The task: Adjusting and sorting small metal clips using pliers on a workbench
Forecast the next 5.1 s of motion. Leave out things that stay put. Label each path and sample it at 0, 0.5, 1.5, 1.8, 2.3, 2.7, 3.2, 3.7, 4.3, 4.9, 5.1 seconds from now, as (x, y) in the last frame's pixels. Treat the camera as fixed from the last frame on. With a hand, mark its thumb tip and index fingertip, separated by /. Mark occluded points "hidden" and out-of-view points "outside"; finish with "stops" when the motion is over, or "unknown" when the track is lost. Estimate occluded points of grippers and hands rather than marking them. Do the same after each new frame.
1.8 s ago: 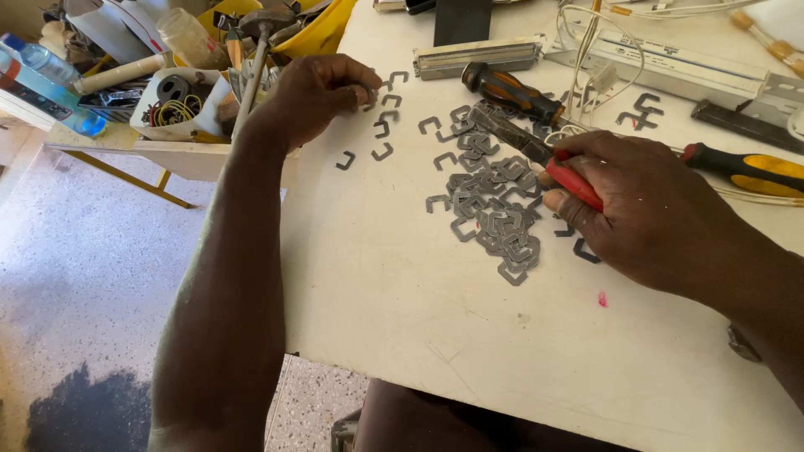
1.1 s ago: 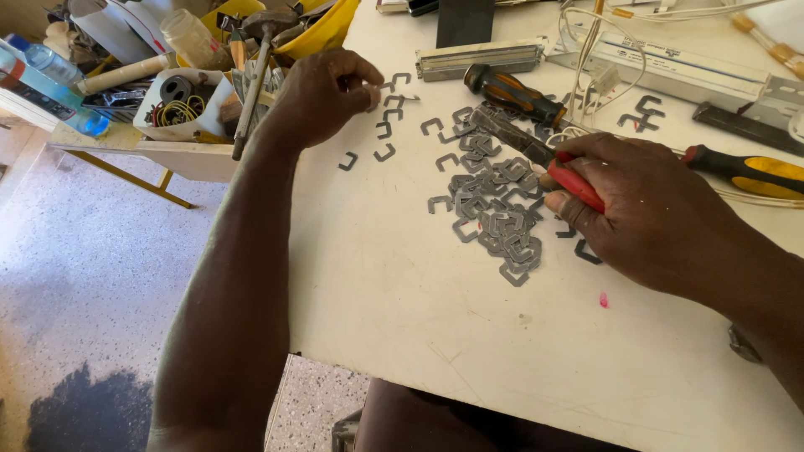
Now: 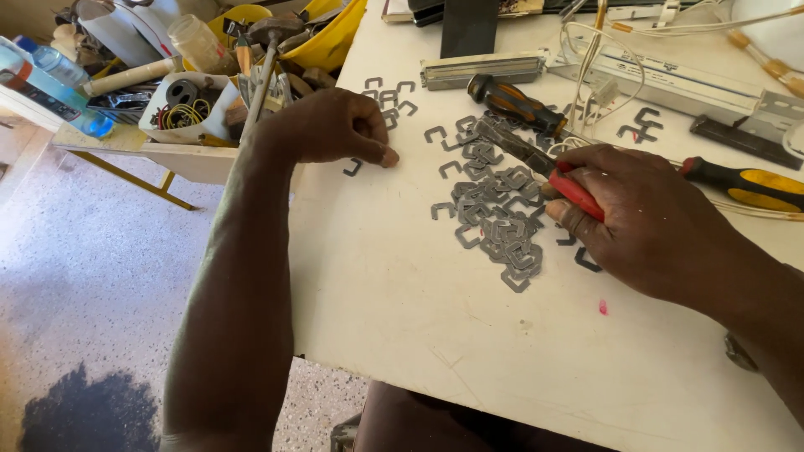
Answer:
red-handled pliers: (540, 162) (547, 162) (551, 158) (550, 162) (550, 158) (549, 161) (547, 163) (550, 156) stops
grey C-shaped metal clip: (387, 161) (390, 122) (396, 120) (396, 120) (396, 120) (396, 120) (396, 120) (396, 120) hidden hidden hidden
grey C-shaped metal clip: (353, 167) (353, 167) (353, 167) (355, 169) (377, 124) (375, 118) (375, 114) hidden hidden hidden hidden
grey C-shaped metal clip: (450, 168) (450, 168) (450, 168) (450, 168) (450, 168) (450, 168) (450, 168) (450, 168) (450, 168) (436, 178) (436, 177)
left hand: (391, 167)/(376, 154) (393, 117)/(377, 121) (361, 131)/(357, 134) (356, 173)/(350, 158) (381, 106)/(361, 112) (391, 121)/(373, 97) (357, 70)/(341, 58) (406, 96)/(346, 51) (440, 141)/(435, 143) (422, 191)/(425, 175) (423, 195)/(430, 183)
right hand: (553, 207)/(562, 194) (555, 206)/(559, 173) (560, 203)/(560, 177) (557, 204)/(563, 178) (559, 201)/(562, 170) (558, 201)/(561, 183) (558, 204)/(560, 185) (560, 198)/(563, 173) (564, 192)/(571, 172) (560, 194)/(566, 179) (560, 195)/(566, 179)

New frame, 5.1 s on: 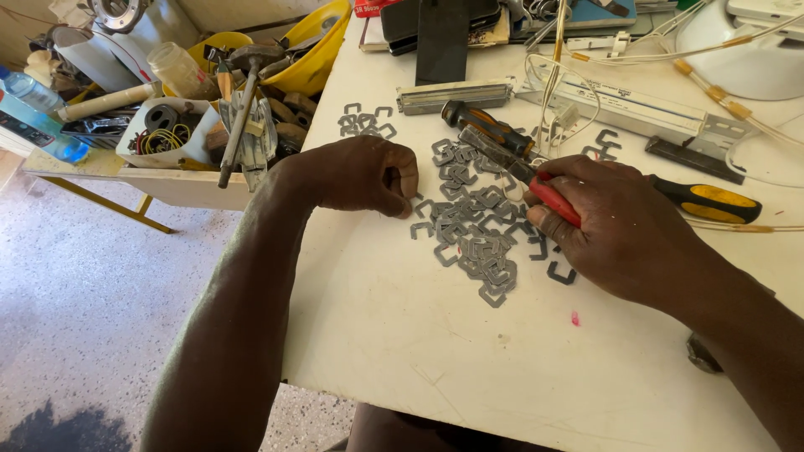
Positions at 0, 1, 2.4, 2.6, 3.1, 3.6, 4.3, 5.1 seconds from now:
grey C-shaped metal clip: hidden (404, 163) (441, 134) (440, 135) (441, 133) (444, 129) (370, 121) (361, 182)
grey C-shaped metal clip: (413, 198) (391, 232) stops
left hand: (402, 215)/(408, 204) (403, 174)/(414, 163) (441, 133)/(445, 131) (439, 135)/(442, 132) (443, 135)/(433, 133) (447, 134)/(428, 133) (368, 118)/(375, 116) (358, 181)/(354, 175)

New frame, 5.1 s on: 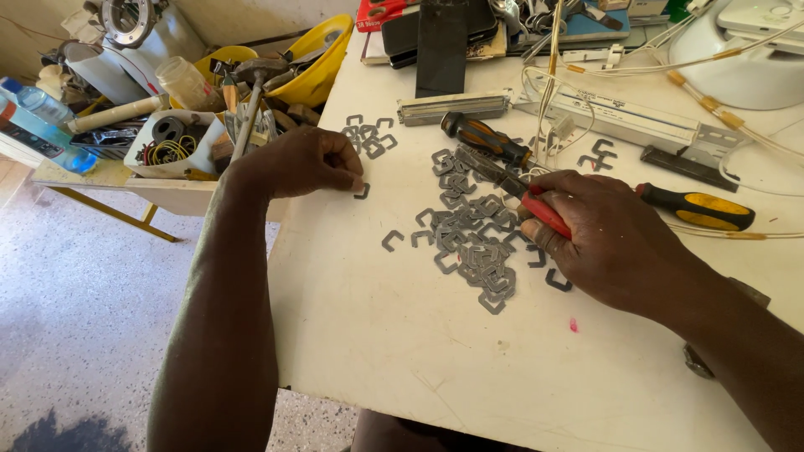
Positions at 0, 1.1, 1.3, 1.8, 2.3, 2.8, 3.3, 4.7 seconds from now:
grey C-shaped metal clip: (362, 191) (405, 189) (400, 196) (383, 173) (384, 171) (384, 171) (381, 178) (387, 172)
left hand: (359, 190)/(355, 184) (401, 195)/(403, 183) (392, 191)/(401, 190) (374, 169)/(379, 166) (388, 221)/(366, 216) (387, 233)/(372, 228) (371, 172)/(381, 175) (398, 246)/(401, 231)
right hand: (526, 225)/(526, 204) (526, 223)/(529, 202) (526, 227)/(527, 200) (525, 226)/(526, 200) (524, 227)/(529, 206) (524, 226)/(525, 197) (526, 227)/(527, 196) (532, 218)/(542, 210)

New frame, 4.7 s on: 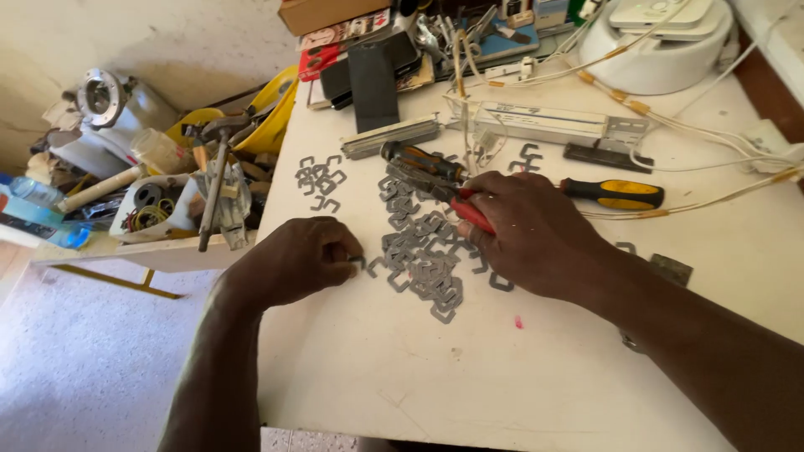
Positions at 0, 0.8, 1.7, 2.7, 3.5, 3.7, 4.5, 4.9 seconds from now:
red-handled pliers: (445, 195) (439, 195) (444, 197) (443, 203) (442, 209) (444, 211) (433, 210) (436, 213)
grey C-shaped metal clip: (357, 261) (380, 151) (385, 175) (385, 175) (378, 188) (380, 188) (371, 178) (371, 180)
left hand: (351, 271)/(355, 256) (379, 156)/(360, 132) (380, 189)/(385, 156) (380, 188)/(379, 163) (372, 214)/(383, 172) (373, 218)/(382, 175) (369, 196)/(378, 170) (370, 201)/(380, 166)
right hand: (459, 226)/(474, 217) (453, 228)/(464, 221) (462, 227)/(469, 223) (457, 235)/(449, 235) (460, 244)/(440, 242) (464, 246)/(443, 245) (445, 243)/(439, 257) (448, 247)/(452, 259)

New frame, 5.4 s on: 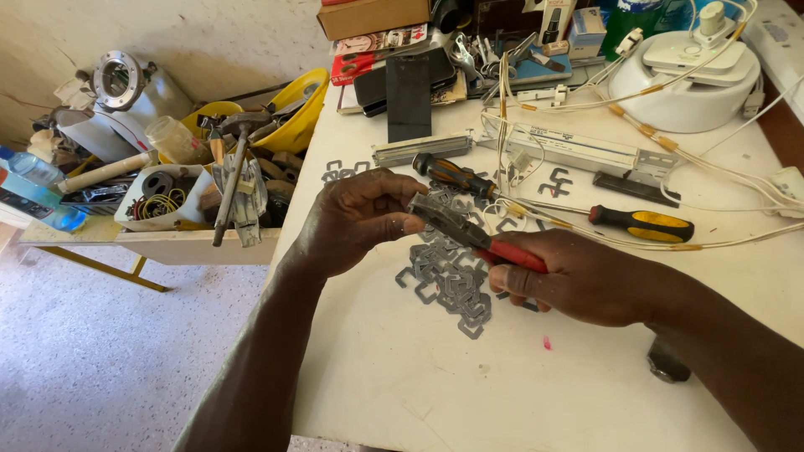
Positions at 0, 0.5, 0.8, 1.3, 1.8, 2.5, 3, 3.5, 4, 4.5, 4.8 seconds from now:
red-handled pliers: (477, 239) (464, 236) (469, 234) (476, 238) (466, 236) (489, 219) (491, 217) (487, 220) stops
grey C-shaped metal clip: (412, 205) (404, 195) (405, 193) (410, 201) (406, 194) (401, 196) (339, 217) (337, 223) (329, 223) (338, 224) (338, 232)
left hand: (419, 227)/(425, 201) (417, 215)/(419, 186) (419, 214)/(425, 176) (431, 226)/(439, 192) (422, 221)/(435, 187) (394, 201)/(406, 190) (336, 227)/(351, 219) (330, 218)/(333, 220) (320, 223)/(325, 234) (327, 219)/(338, 222) (322, 218)/(332, 219)
right hand: (489, 277)/(490, 289) (479, 257)/(464, 272) (486, 258)/(474, 256) (490, 261)/(469, 263) (479, 263)/(464, 265) (501, 246)/(495, 211) (502, 246)/(505, 230) (502, 248)/(506, 236) (502, 251)/(502, 239) (501, 250)/(500, 236) (501, 249)/(506, 246)

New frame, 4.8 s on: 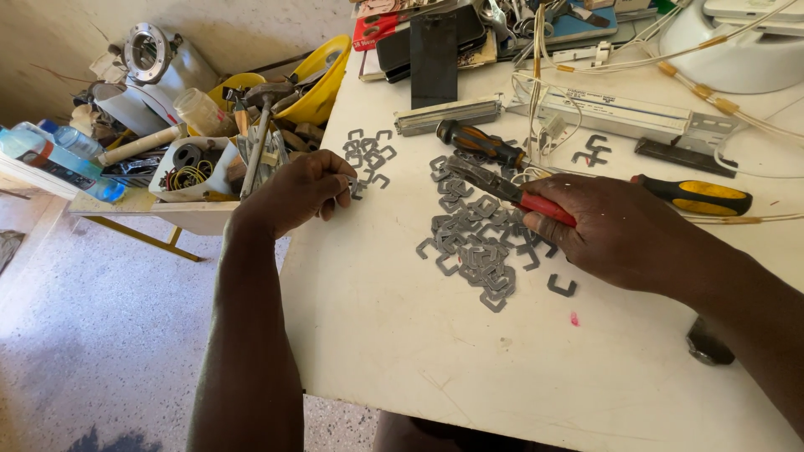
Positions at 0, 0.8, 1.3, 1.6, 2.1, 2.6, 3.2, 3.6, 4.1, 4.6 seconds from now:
grey C-shaped metal clip: (350, 181) (347, 183) (374, 161) (426, 133) (440, 134) (439, 142) stops
left hand: (342, 185)/(352, 186) (339, 186)/(353, 188) (370, 162)/(376, 157) (424, 145)/(414, 136) (440, 145)/(427, 148) (443, 146)/(433, 156) (445, 150)/(433, 155) (443, 150)/(433, 153) (438, 150)/(441, 143) (441, 149)/(446, 160)
right hand: (528, 217)/(533, 215) (528, 218)/(537, 223) (524, 218)/(519, 188) (526, 214)/(520, 211) (526, 211)/(523, 146) (530, 220)/(531, 150) (559, 228)/(535, 153) (514, 217)/(528, 182) (513, 216)/(524, 189) (528, 208)/(526, 160)

